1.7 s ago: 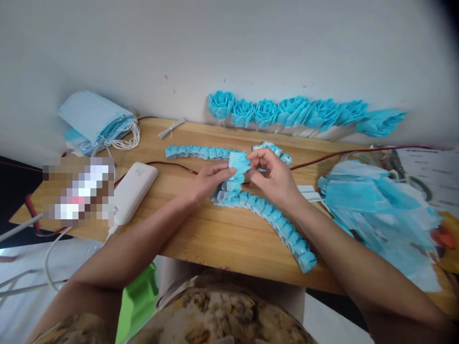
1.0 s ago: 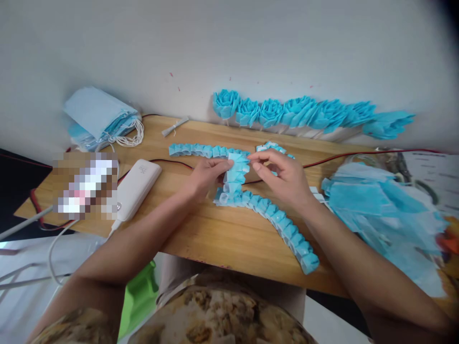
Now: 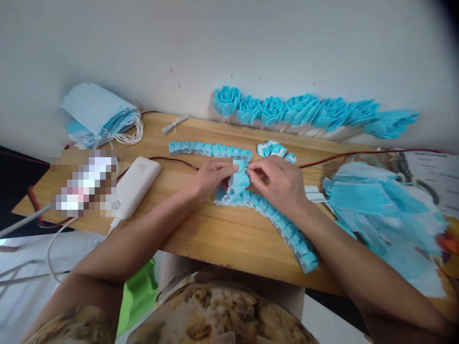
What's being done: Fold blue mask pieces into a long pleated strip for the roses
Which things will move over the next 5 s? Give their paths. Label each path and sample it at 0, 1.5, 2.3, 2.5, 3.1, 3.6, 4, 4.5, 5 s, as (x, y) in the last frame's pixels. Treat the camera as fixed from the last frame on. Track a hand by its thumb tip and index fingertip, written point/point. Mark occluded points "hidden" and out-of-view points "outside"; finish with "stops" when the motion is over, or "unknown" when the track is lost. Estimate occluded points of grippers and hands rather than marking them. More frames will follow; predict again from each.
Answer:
long pleated blue strip: (252, 201) (255, 203) (254, 200) (254, 200) (253, 200) (253, 200) (254, 199) (242, 192) (238, 191)
left hand: (247, 166)/(234, 181) (249, 176)/(242, 174) (245, 161)/(238, 173) (248, 168)/(234, 175) (246, 167)/(232, 171) (246, 169)/(233, 173) (228, 146)/(218, 155) (189, 152)/(181, 161) (163, 165)/(166, 166)
right hand: (251, 168)/(248, 174) (247, 180)/(250, 168) (248, 170)/(252, 164) (249, 168)/(253, 164) (255, 159)/(252, 155) (250, 170)/(248, 155) (315, 136)/(313, 130) (299, 253)/(294, 220) (302, 255)/(302, 225)

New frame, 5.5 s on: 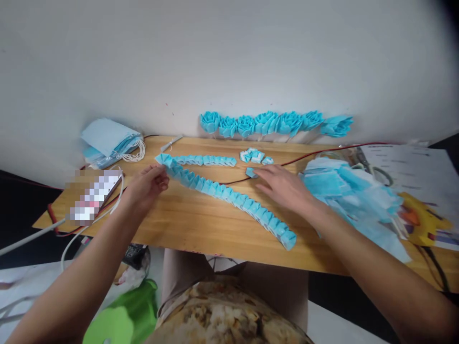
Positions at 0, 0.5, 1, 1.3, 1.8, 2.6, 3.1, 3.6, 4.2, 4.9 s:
short pleated blue strip: (204, 161) (204, 161) (205, 160) (208, 148) (208, 147) (220, 146) (218, 142) stops
small folded blue mask piece: (251, 173) (260, 161) (260, 164) (260, 165) stops
grey thread snips: (171, 143) (171, 143) (171, 143) (171, 143) (173, 142) (175, 140) (167, 142) (160, 144) stops
left hand: (168, 167)/(161, 172) (158, 171)/(161, 170) (178, 161)/(181, 155) (188, 145)/(195, 141) (177, 136)/(182, 130) (170, 139)/(173, 137) unknown
right hand: (259, 183)/(252, 175) (266, 158)/(259, 153) (233, 165)/(225, 155) (229, 154)/(222, 151) (245, 148)/(237, 145) (189, 142)/(189, 135) (197, 155)/(186, 141) (361, 188)/(343, 170) (273, 237)/(270, 209) (270, 231)/(270, 213)

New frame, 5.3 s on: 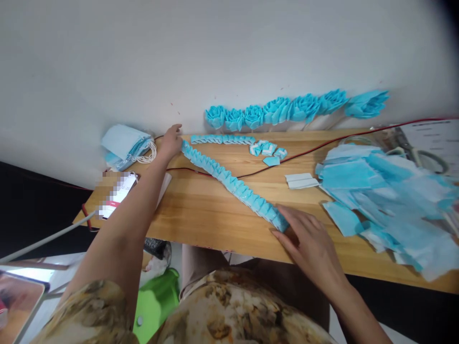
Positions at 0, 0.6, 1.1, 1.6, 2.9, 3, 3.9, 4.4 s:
left hand: (179, 140)/(181, 126) (189, 150)/(195, 143) (221, 164)/(226, 161) (221, 167)/(223, 170) (200, 165)/(204, 169) (212, 164)/(215, 168) (185, 148)/(191, 140) (188, 143)/(184, 129)
right hand: (276, 229)/(276, 208) (283, 228)/(280, 208) (296, 214)/(285, 207) (282, 211)/(281, 216) (279, 222)/(273, 219) (283, 222)/(278, 218) (304, 223)/(297, 217) (314, 212)/(307, 205)

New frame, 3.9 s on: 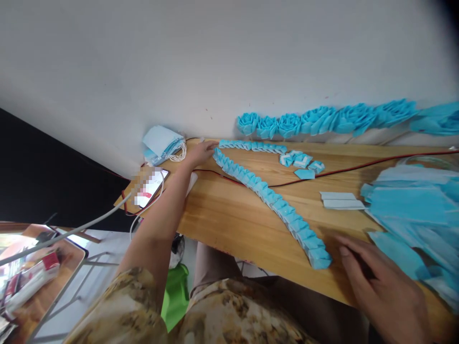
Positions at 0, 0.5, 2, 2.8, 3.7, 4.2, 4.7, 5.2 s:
left hand: (213, 152)/(219, 144) (217, 147)/(214, 134) (242, 156)/(235, 166) (242, 160)/(237, 170) (241, 155)/(237, 166) (243, 156)/(238, 168) (238, 149)/(243, 161) (236, 151)/(235, 157)
right hand: (341, 251)/(333, 241) (358, 241)/(348, 230) (244, 156)/(247, 156) (246, 163)/(247, 164) (251, 157)/(247, 161) (246, 152)/(254, 160) (250, 153)/(257, 157) (251, 147)/(251, 149)

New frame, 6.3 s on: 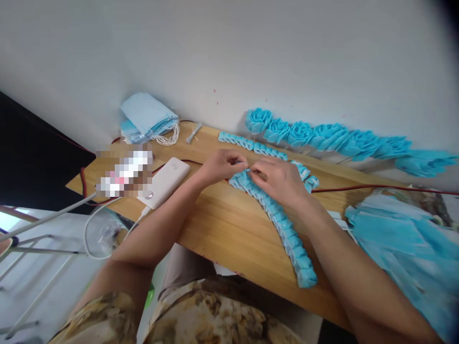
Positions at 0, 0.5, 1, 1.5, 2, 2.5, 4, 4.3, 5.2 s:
long pleated blue strip: (271, 205) (275, 209) (279, 207) stops
left hand: (249, 165)/(245, 169) (253, 161)/(247, 169) (262, 165)/(252, 164) (261, 169)/(250, 174) (257, 167)/(247, 173) (255, 164)/(252, 163) (259, 166)/(256, 160) (264, 165)/(261, 158) (258, 163)/(257, 143)
right hand: (250, 171)/(252, 177) (258, 172)/(254, 178) (265, 169)/(268, 172) (260, 171)/(263, 174) (263, 170)/(265, 178) (266, 167)/(266, 175) (265, 170)/(257, 170) (267, 168)/(261, 173) (274, 162)/(271, 166)

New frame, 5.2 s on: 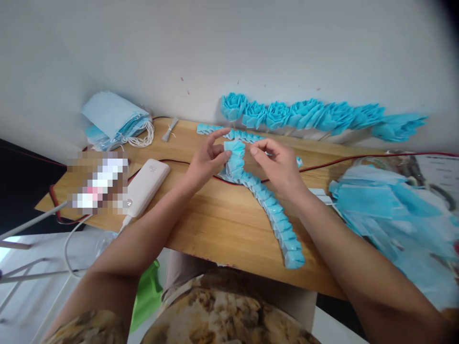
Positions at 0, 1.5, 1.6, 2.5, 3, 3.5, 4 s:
left hand: (234, 152)/(232, 132) (233, 148)/(230, 160) (236, 150)/(233, 162) (236, 152)/(236, 170) (241, 159)/(235, 172) (242, 156)/(234, 168) (240, 154)/(234, 167)

